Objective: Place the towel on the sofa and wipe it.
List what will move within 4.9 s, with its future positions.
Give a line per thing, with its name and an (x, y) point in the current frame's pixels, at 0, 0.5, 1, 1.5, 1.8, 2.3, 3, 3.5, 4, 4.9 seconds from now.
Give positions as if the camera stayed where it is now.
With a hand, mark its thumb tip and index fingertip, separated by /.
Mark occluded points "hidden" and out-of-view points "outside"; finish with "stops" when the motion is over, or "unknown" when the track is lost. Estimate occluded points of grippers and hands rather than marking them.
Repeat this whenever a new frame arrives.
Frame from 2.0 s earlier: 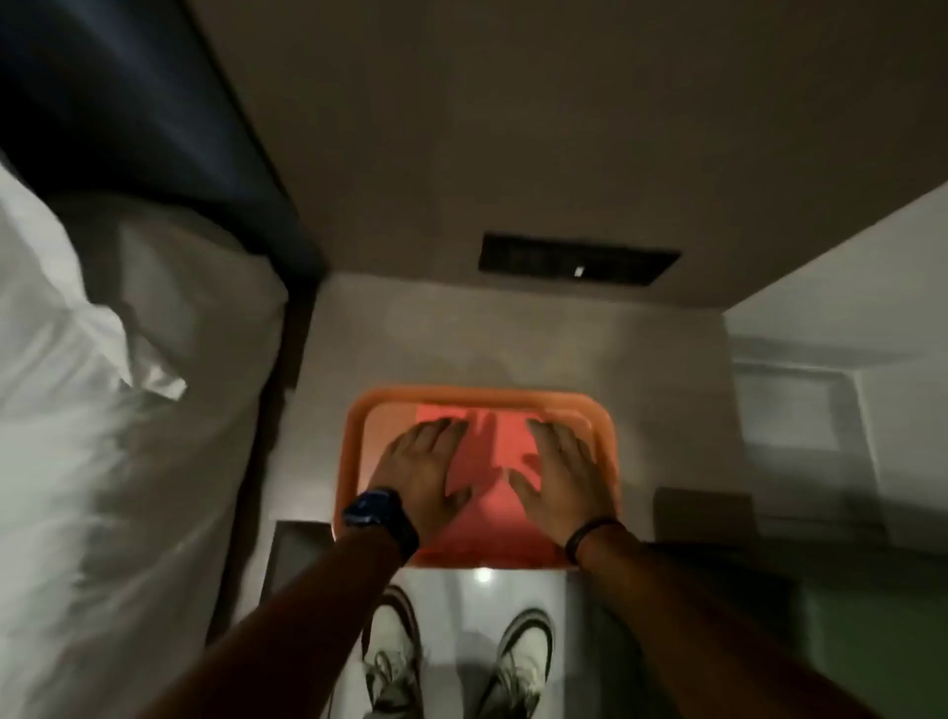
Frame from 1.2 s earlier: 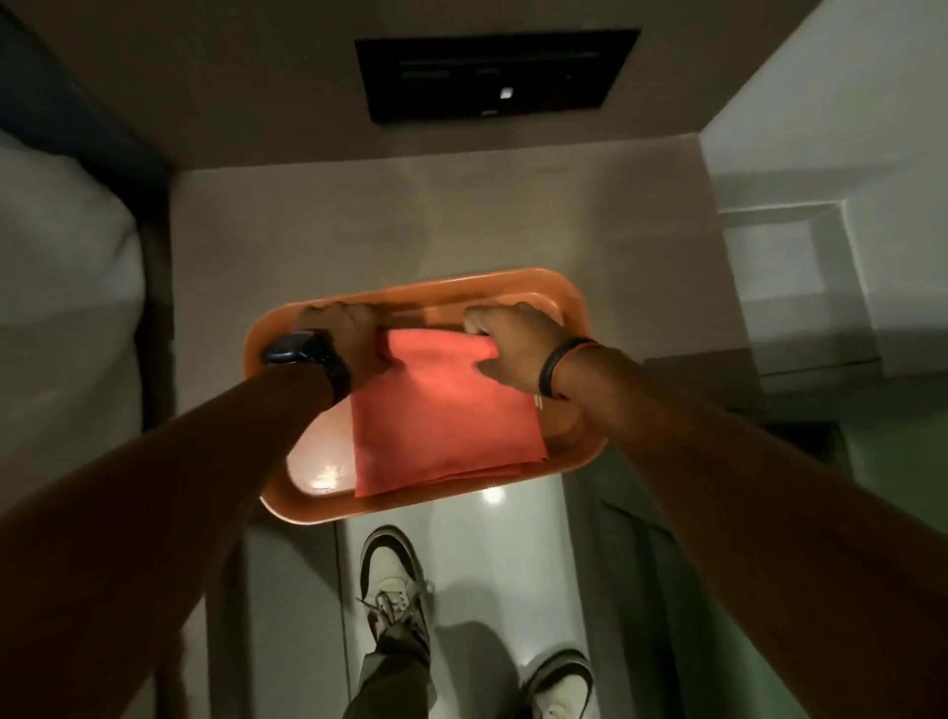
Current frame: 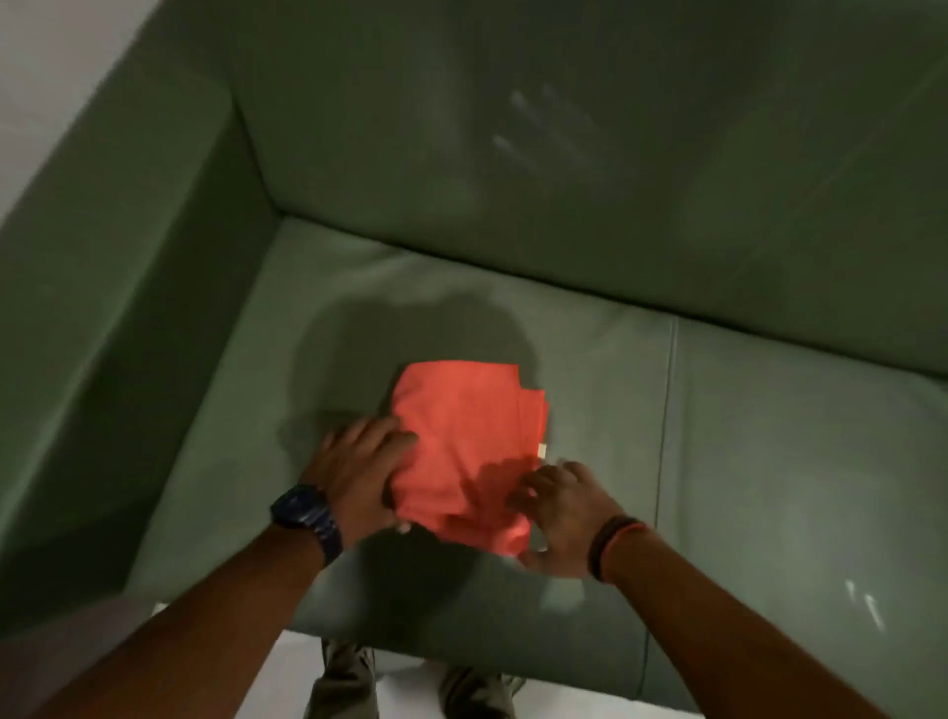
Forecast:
orange-red folded towel: (468, 452) (451, 464) (469, 474) (493, 466) (452, 462) (461, 471) (559, 140) (571, 99) (531, 159) (553, 179)
left hand: (393, 536)/(404, 447) (364, 561)/(348, 421) (366, 561)/(348, 421) (365, 558)/(345, 419) (366, 557)/(344, 434) (419, 505)/(384, 495) (478, 106)/(469, 91) (486, 112)/outside (434, 176)/outside (528, 122)/(517, 68)
right hand: (522, 545)/(511, 498) (413, 478)/(431, 424) (442, 506)/(445, 442) (465, 504)/(469, 436) (409, 472)/(431, 421) (404, 413)/(381, 406) (632, 116)/(643, 70) (665, 19)/outside (521, 183)/(511, 102) (550, 201)/(552, 97)

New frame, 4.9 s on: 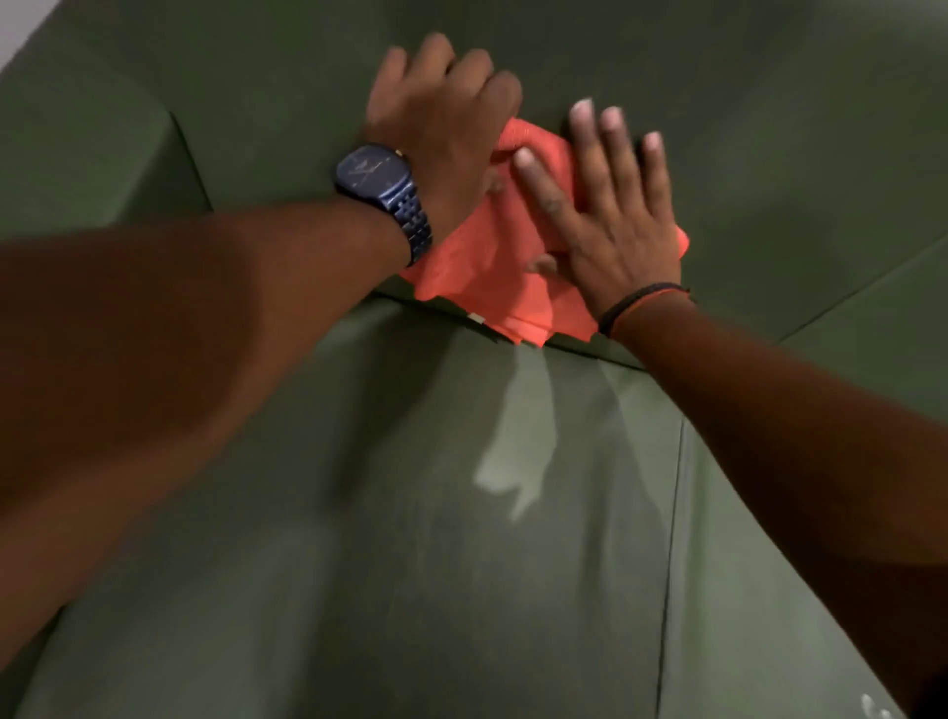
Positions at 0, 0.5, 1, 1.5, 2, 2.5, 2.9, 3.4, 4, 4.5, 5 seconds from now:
orange-red folded towel: (533, 240) (657, 322) outside (902, 682) outside (877, 694) outside outside outside outside outside
left hand: (504, 172)/(492, 105) (618, 286)/(615, 270) outside outside/(794, 621) outside/(790, 617) outside/(781, 613) (812, 676)/(789, 635) (914, 633)/(895, 624) outside outside outside
right hand: (529, 260)/(535, 143) (717, 297)/(713, 280) outside (907, 711)/(909, 645) outside/(889, 674) (826, 691)/(844, 628) (819, 697)/(818, 594) outside outside outside outside

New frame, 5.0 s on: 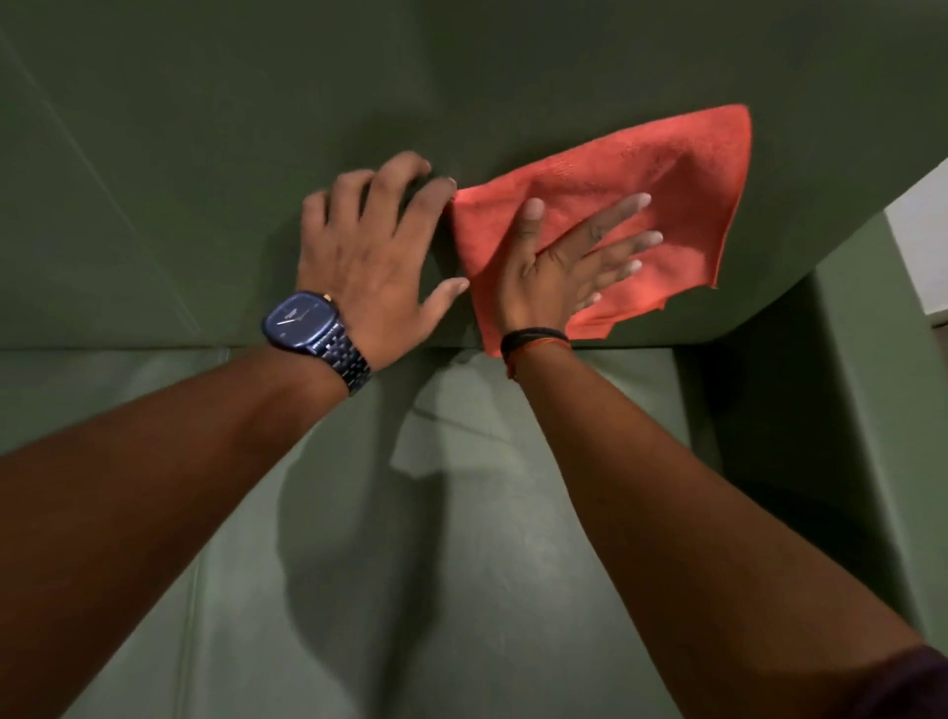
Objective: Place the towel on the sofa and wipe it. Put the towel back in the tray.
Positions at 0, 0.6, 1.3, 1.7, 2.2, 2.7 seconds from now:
orange-red folded towel: (600, 231) (546, 256) hidden hidden hidden outside
left hand: (463, 281)/(438, 184) (446, 230)/(428, 214) unknown
right hand: (536, 196)/(638, 210) (496, 235)/(614, 133) unknown

